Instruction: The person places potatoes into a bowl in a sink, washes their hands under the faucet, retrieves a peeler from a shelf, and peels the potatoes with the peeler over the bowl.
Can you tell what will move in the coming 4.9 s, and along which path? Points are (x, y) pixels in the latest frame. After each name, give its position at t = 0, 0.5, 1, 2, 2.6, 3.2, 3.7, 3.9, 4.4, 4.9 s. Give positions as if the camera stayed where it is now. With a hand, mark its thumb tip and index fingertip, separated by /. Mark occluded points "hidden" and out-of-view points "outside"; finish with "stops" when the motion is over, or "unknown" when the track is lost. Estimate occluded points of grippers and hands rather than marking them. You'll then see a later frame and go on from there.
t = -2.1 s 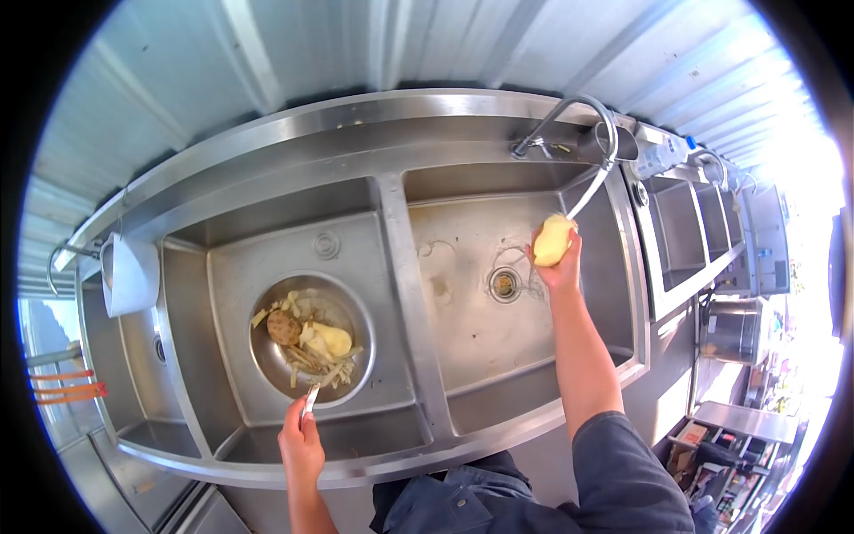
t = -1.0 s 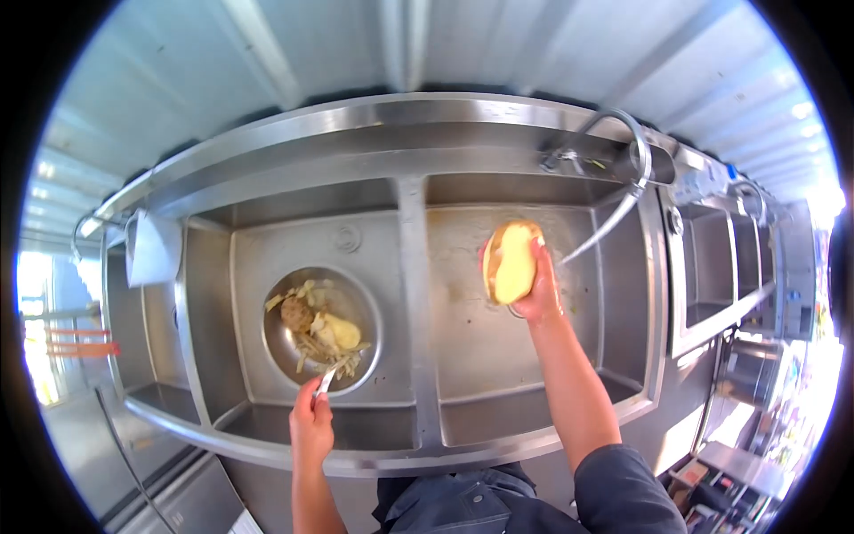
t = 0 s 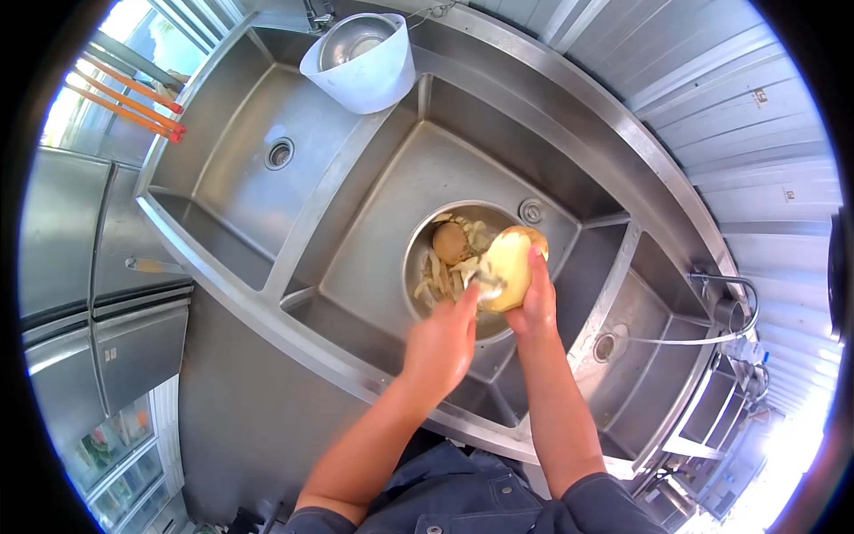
large oblong yellow potato: (510, 268) (523, 265) (540, 292) (528, 325) (543, 306) (548, 287) (543, 296) (545, 299) (552, 290) (544, 283)
white vegetable peeler: (486, 288) (485, 318) (487, 300) (475, 291) (511, 315) (508, 330) (522, 311) (512, 329) (491, 315) (506, 301)
left hand: (467, 320)/(474, 295) (470, 335)/(475, 310) (468, 324)/(471, 299) (469, 313)/(463, 286) (514, 342)/(501, 306) (495, 346)/(501, 324) (504, 335)/(510, 315) (499, 346)/(505, 326) (476, 334)/(480, 312) (494, 331)/(500, 306)
right hand: (535, 248)/(514, 240) (558, 247)/(530, 238) (572, 271)/(532, 265) (551, 312)/(519, 295) (564, 295)/(543, 281) (574, 278)/(552, 265) (571, 288)/(547, 278) (574, 288)/(548, 276) (573, 286)/(553, 267) (558, 277)/(555, 264)

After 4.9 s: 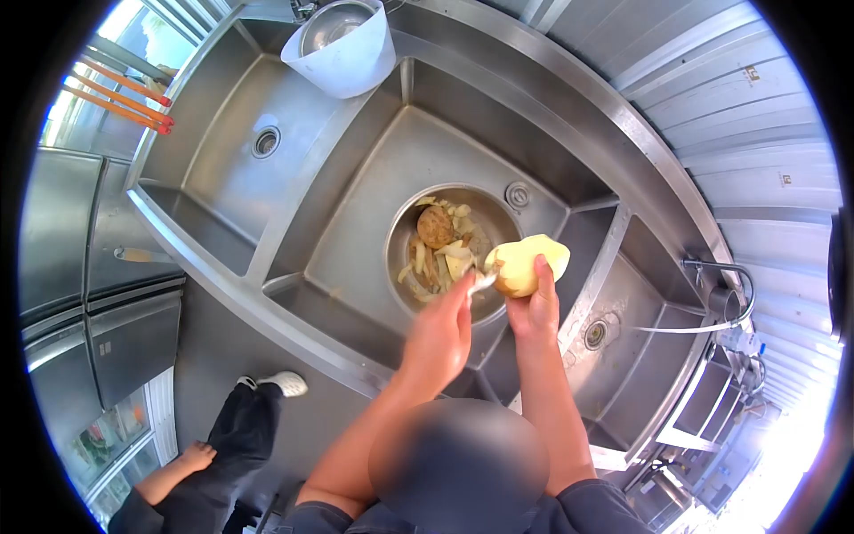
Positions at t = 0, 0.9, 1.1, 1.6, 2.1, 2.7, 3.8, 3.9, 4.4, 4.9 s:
large oblong yellow potato: (526, 264) (546, 281) (598, 312) (684, 318) (702, 289) (676, 308) (529, 257) (536, 259) (572, 279) (554, 281)
white vegetable peeler: (482, 280) (465, 296) (458, 305) (484, 322) (497, 330) (534, 328) (452, 302) (437, 300) (439, 297) (558, 300)
left hand: (470, 312)/(476, 286) (462, 312)/(465, 291) (449, 315)/(451, 301) (478, 333)/(479, 320) (493, 344)/(491, 330) (529, 343)/(530, 327) (436, 322)/(441, 299) (423, 320)/(431, 300) (424, 310)/(436, 296) (522, 331)/(550, 299)
right hand: (540, 258)/(537, 245) (568, 275)/(560, 264) (620, 304)/(607, 291) (699, 318)/(691, 311) (716, 292)/(710, 285) (692, 311)/(686, 296) (571, 251)/(538, 228) (577, 253)/(542, 230) (607, 273)/(577, 238) (589, 269)/(551, 256)

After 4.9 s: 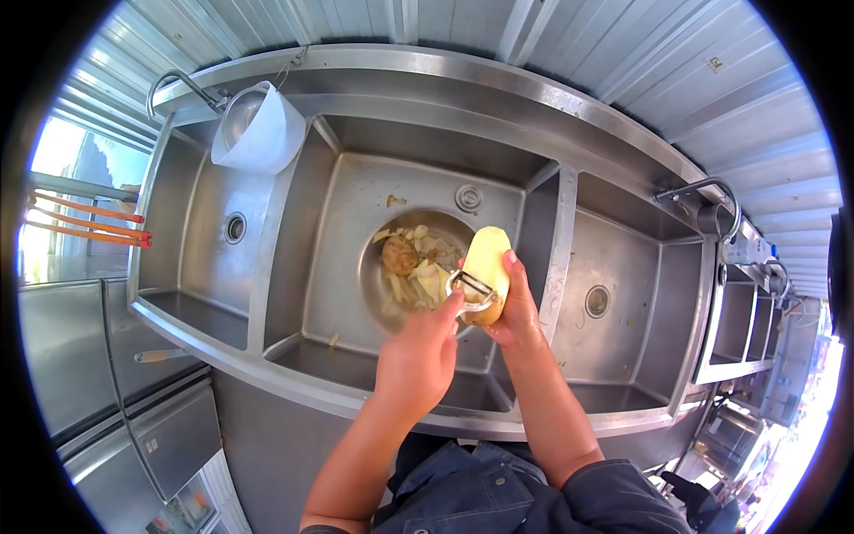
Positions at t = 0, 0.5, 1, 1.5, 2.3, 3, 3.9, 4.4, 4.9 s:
large oblong yellow potato: (486, 274) (489, 269) (488, 265) (487, 271) (495, 265) (488, 261) (486, 260) (494, 255) (489, 263)
white vegetable peeler: (470, 294) (462, 285) (465, 316) (441, 300) (471, 323) (442, 303) (445, 297) (457, 303) (453, 282)
left hand: (446, 332)/(457, 296) (445, 330)/(450, 294) (448, 340)/(451, 310) (426, 327)/(429, 301) (454, 352)/(460, 318) (433, 336)/(430, 303) (432, 325)/(433, 294) (448, 332)/(447, 297) (444, 317)/(442, 284)
right hand: (514, 249)/(478, 250) (520, 237)/(491, 241) (524, 240)/(497, 240) (516, 251)/(485, 245) (510, 245)/(501, 240) (524, 241)/(495, 236) (520, 239)/(494, 234) (503, 246)/(507, 236) (506, 247)/(502, 242)

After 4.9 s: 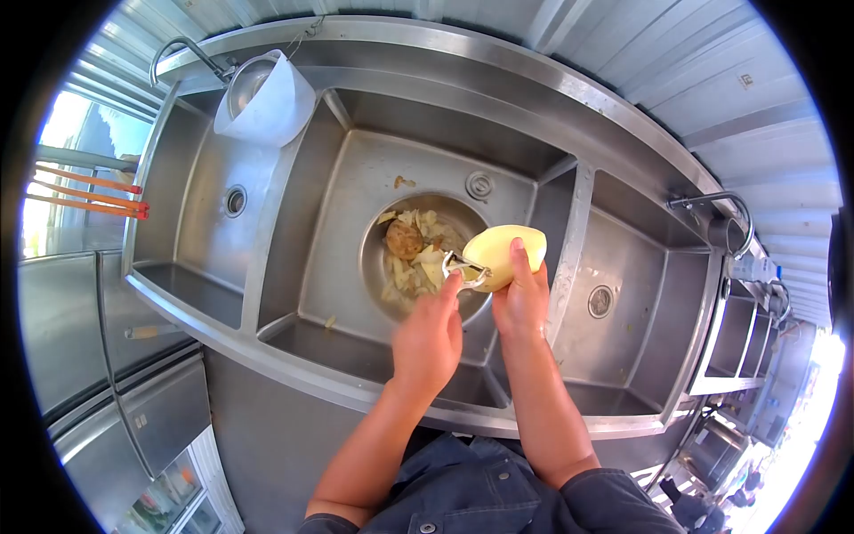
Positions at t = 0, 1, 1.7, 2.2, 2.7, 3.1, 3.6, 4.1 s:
large oblong yellow potato: (503, 256) (531, 268) (501, 260) (499, 283) (427, 301) (397, 291) stops
round brown potato: (403, 239) (403, 239) (403, 239) (403, 239) (403, 239) (403, 239) (400, 232) (416, 269)
white vegetable peeler: (464, 274) (411, 307) (474, 315) (412, 318) (373, 314) (348, 323) (331, 328) (380, 261)
left hand: (452, 310)/(453, 275) (405, 326)/(410, 297) (452, 345)/(465, 314) (406, 333)/(408, 321) (367, 330)/(371, 318) (343, 336)/(348, 325) (328, 336)/(333, 327) (366, 282)/(366, 262)
right hand: (522, 241)/(516, 235) (565, 264)/(502, 229) (521, 249)/(491, 239) (517, 271)/(496, 263) (425, 320)/(441, 284) (407, 274)/(412, 246) (391, 245)/(410, 220) (448, 253)/(416, 246)

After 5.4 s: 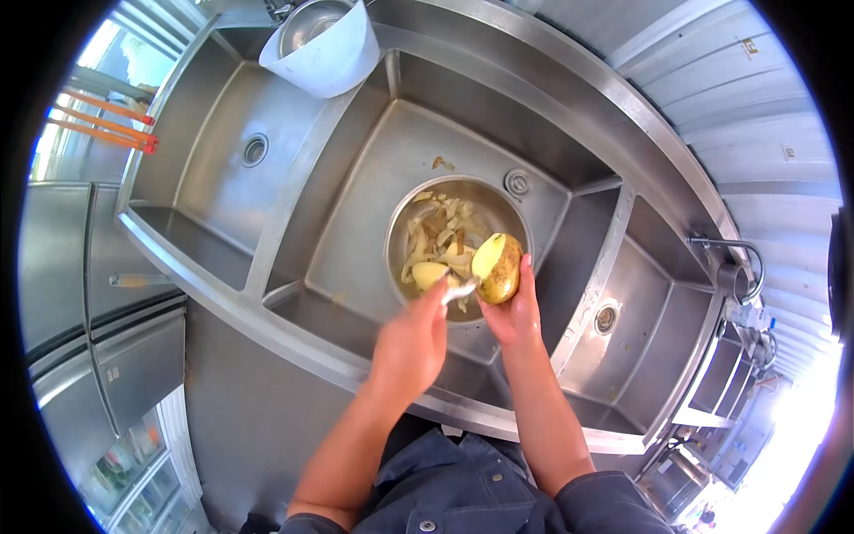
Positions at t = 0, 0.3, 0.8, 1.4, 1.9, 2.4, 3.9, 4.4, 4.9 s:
round brown potato: (498, 268) (486, 283) (499, 258) (502, 276) (509, 277) (512, 274) (507, 283) (517, 286) (524, 273)
white vegetable peeler: (460, 290) (465, 263) (473, 321) (475, 276) (483, 275) (468, 291) (492, 288) (486, 280) (483, 301)
left hand: (447, 319)/(449, 285) (447, 287)/(453, 259) (450, 339)/(459, 310) (450, 310)/(458, 275) (459, 318)/(467, 276) (448, 323)/(453, 287) (472, 316)/(476, 290) (470, 305)/(472, 273) (471, 322)/(473, 290)
right hand: (530, 258)/(502, 245) (517, 270)/(488, 256) (529, 250)/(503, 236) (536, 257)/(500, 246) (535, 259)/(508, 247) (543, 259)/(505, 246) (538, 261)/(512, 248) (553, 270)/(515, 256) (559, 258)/(525, 243)

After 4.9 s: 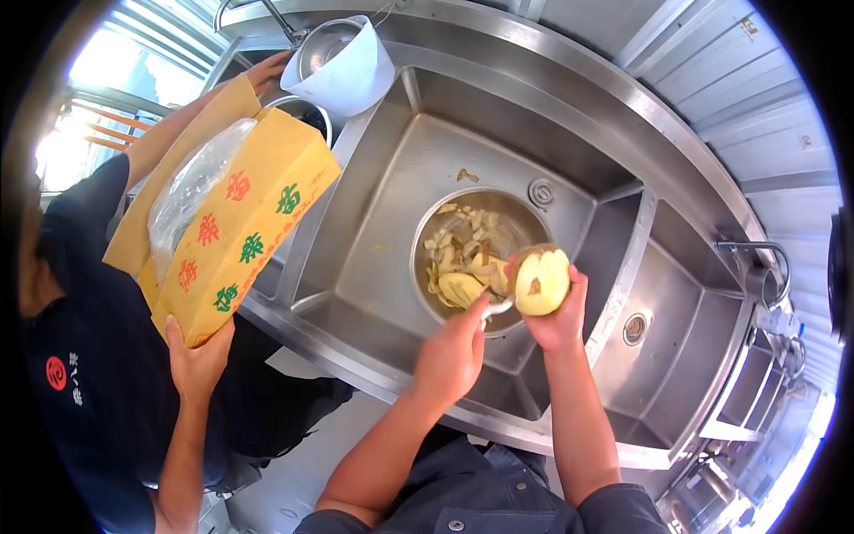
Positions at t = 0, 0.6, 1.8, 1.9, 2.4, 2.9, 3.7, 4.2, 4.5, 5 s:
round brown potato: (540, 280) (541, 285) (535, 268) (531, 272) (539, 266) (548, 273) (541, 272) (524, 292) (519, 293) (539, 282)
white vegetable peeler: (496, 307) (498, 289) (507, 312) (508, 268) (508, 296) (496, 294) (515, 313) (514, 285) (508, 295) (517, 329)
left hand: (485, 328)/(487, 297) (482, 313)/(487, 285) (492, 328)/(498, 302) (492, 307)/(497, 277) (501, 321)/(508, 291) (487, 316)/(490, 289) (497, 327)/(504, 299) (493, 309)/(500, 280) (491, 327)/(497, 295) (494, 342)/(504, 316)
right hand: (574, 265)/(541, 251) (572, 269)/(541, 257) (557, 256)/(545, 246) (552, 257)/(547, 243) (559, 256)/(553, 247) (579, 262)/(554, 251) (573, 262)/(543, 250) (551, 267)/(515, 262) (541, 265)/(515, 262) (569, 258)/(532, 253)

